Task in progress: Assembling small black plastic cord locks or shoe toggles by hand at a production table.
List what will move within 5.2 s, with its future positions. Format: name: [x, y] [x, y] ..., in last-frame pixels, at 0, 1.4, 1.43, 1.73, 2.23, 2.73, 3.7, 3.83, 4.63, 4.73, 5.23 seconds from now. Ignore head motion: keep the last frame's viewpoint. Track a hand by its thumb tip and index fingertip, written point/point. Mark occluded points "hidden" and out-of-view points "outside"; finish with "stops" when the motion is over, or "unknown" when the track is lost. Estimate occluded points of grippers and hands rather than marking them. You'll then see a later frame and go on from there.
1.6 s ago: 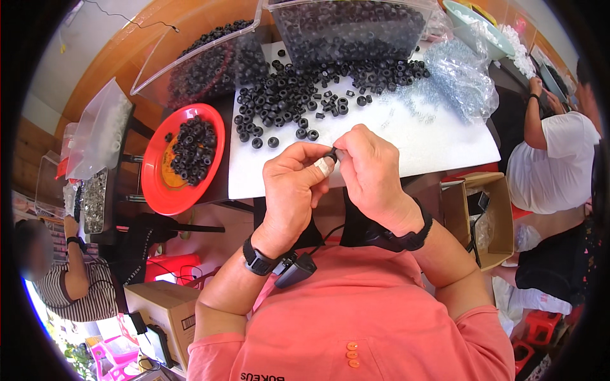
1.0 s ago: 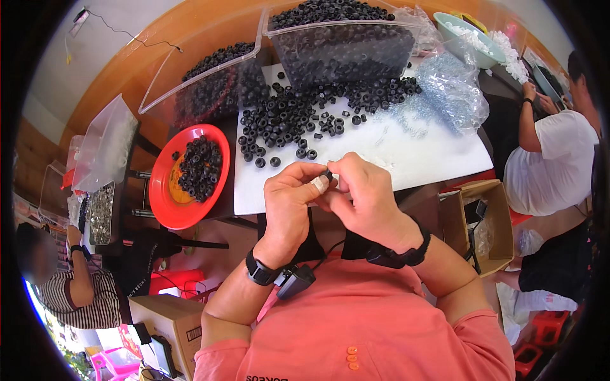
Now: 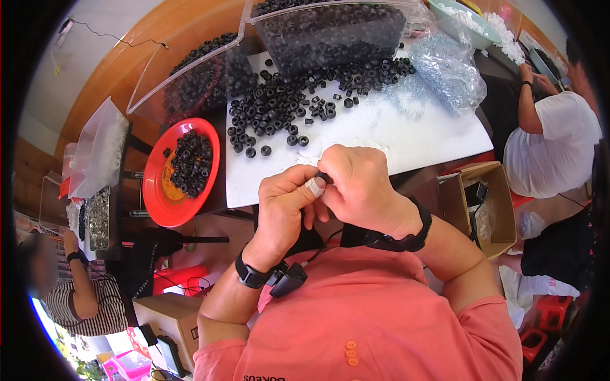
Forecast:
black cord lock barrel: [323, 178] [315, 176] [315, 176] [318, 177] [323, 186] [324, 198] hidden hidden [325, 158] [323, 160] [329, 159]
left hand: [321, 180]/[331, 182] [313, 174]/[318, 171] [313, 175]/[318, 172] [314, 174]/[319, 174] [316, 177]/[324, 181] [320, 190]/[333, 194] [311, 182]/[319, 168] [312, 181]/[321, 168] [319, 161]/[320, 157] [318, 164]/[320, 159] [328, 166]/[326, 162]
right hand: [322, 179]/[333, 173] [325, 167]/[332, 166] [326, 167]/[333, 165] [322, 171]/[333, 171] [322, 189]/[332, 181] [318, 200]/[332, 190] [329, 168]/[332, 158] [333, 164]/[334, 158] [335, 153]/[333, 150] stops

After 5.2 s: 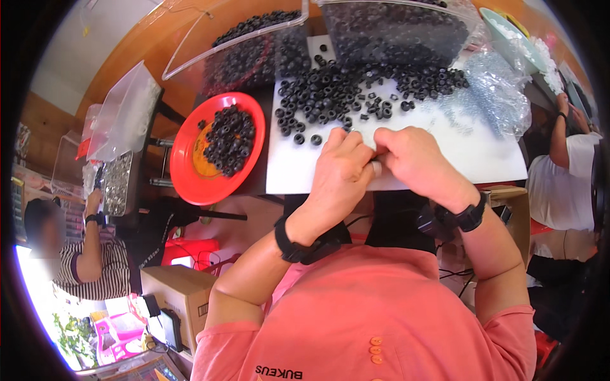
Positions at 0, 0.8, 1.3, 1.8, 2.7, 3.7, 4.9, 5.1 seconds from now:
black cord lock barrel: hidden hidden hidden [396, 150] [365, 162] [352, 168] [371, 159] [372, 161]
left hand: [373, 165]/[373, 160] [362, 139]/[367, 127] [390, 107]/[387, 101] [385, 154]/[400, 143] [362, 161]/[368, 150] [350, 172]/[357, 159] [367, 163]/[374, 152] [368, 164]/[374, 153]
right hand: [383, 155]/[382, 152] [426, 137]/[425, 135] [419, 140]/[422, 136] [423, 146]/[422, 138] [379, 166]/[373, 155] [373, 113]/[369, 109] [410, 138]/[409, 133] [411, 136]/[410, 132]

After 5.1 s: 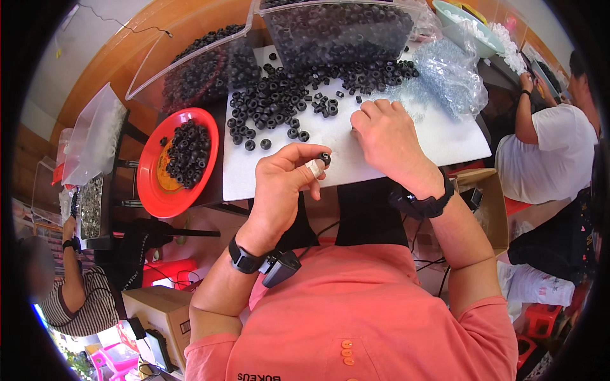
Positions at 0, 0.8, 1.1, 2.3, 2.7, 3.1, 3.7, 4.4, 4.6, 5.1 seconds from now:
black cord lock barrel: [325, 159] [325, 158] [325, 159] [326, 163] [324, 166] [325, 165] [283, 167] hidden hidden hidden
left hand: [321, 162]/[327, 151] [321, 160]/[327, 152] [322, 159]/[327, 153] [322, 164]/[324, 157] [320, 166]/[322, 160] [321, 163]/[325, 157] [278, 173]/[283, 171] [327, 113]/[330, 104] [322, 109]/[324, 103] [311, 107]/[311, 102]
right hand: [364, 131]/[363, 128] [338, 147]/[339, 142] [333, 155]/[332, 151] [334, 164]/[338, 159] [332, 170]/[341, 166] [324, 170]/[336, 163] [297, 186]/[310, 179] [373, 117]/[375, 114] [371, 118]/[373, 116] [371, 126]/[372, 125]

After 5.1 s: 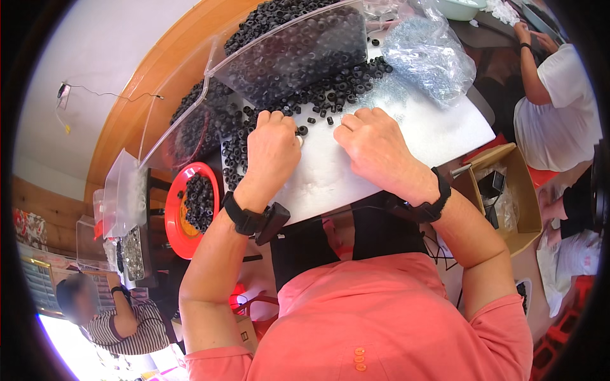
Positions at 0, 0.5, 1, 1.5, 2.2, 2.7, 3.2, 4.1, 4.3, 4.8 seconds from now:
black cord lock barrel: hidden [316, 172] [318, 181] [311, 184] [300, 187] [301, 194] [303, 195] [303, 195] [304, 193] [311, 186]
small black cord lock plunger: [330, 120] [330, 120] [330, 120] [330, 120] [330, 120] [342, 140] [345, 138] hidden hidden [338, 143]
left hand: [291, 138]/[290, 134] [313, 173]/[315, 167] [316, 189]/[315, 179] [308, 190]/[313, 178] [295, 190]/[301, 177] [297, 198]/[304, 186] [299, 201]/[305, 184] [298, 200]/[305, 185] [300, 198]/[306, 183] [309, 193]/[312, 181]
right hand: [349, 143]/[350, 141] [354, 147]/[349, 147] [334, 174]/[322, 164] [318, 193]/[296, 184] [344, 111]/[337, 109] [348, 138]/[350, 135] [355, 134]/[348, 133] [357, 132]/[358, 128] [361, 130]/[362, 127] [344, 146]/[343, 139]

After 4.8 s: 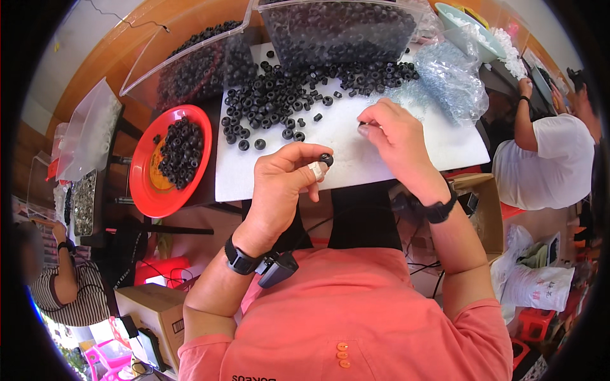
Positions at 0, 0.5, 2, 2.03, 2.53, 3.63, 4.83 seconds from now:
small black cord lock plunger: [362, 124] [333, 151] [331, 156] [331, 156] [335, 155] [331, 162] hidden
left hand: [323, 166]/[327, 154] [322, 164]/[327, 151] [324, 165]/[329, 157] [324, 165]/[329, 157] [326, 166]/[332, 155] [324, 170]/[326, 162] [327, 168]/[332, 168]
right hand: [365, 130]/[367, 123] [336, 157]/[333, 148] [342, 157]/[338, 151] [342, 157]/[337, 152] [345, 153]/[343, 148] [340, 168]/[343, 163] [331, 173]/[346, 168]

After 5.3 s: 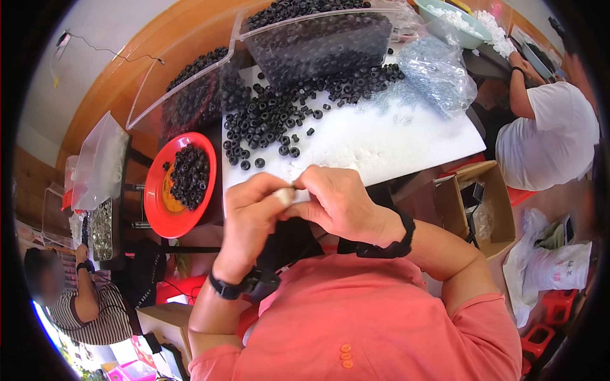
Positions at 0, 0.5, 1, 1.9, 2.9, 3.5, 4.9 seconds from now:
left hand: [286, 192]/[291, 192] [326, 164]/[317, 106] [365, 177]/[363, 127] [304, 160]/[307, 152] [284, 163]/[288, 157] [304, 173]/[308, 165] [300, 171]/[305, 155]
right hand: [298, 202]/[313, 190] [383, 134]/[384, 109] [380, 142]/[379, 118] [379, 140]/[385, 132] [335, 146]/[329, 140] [316, 168]/[314, 163] [345, 144]/[343, 141]

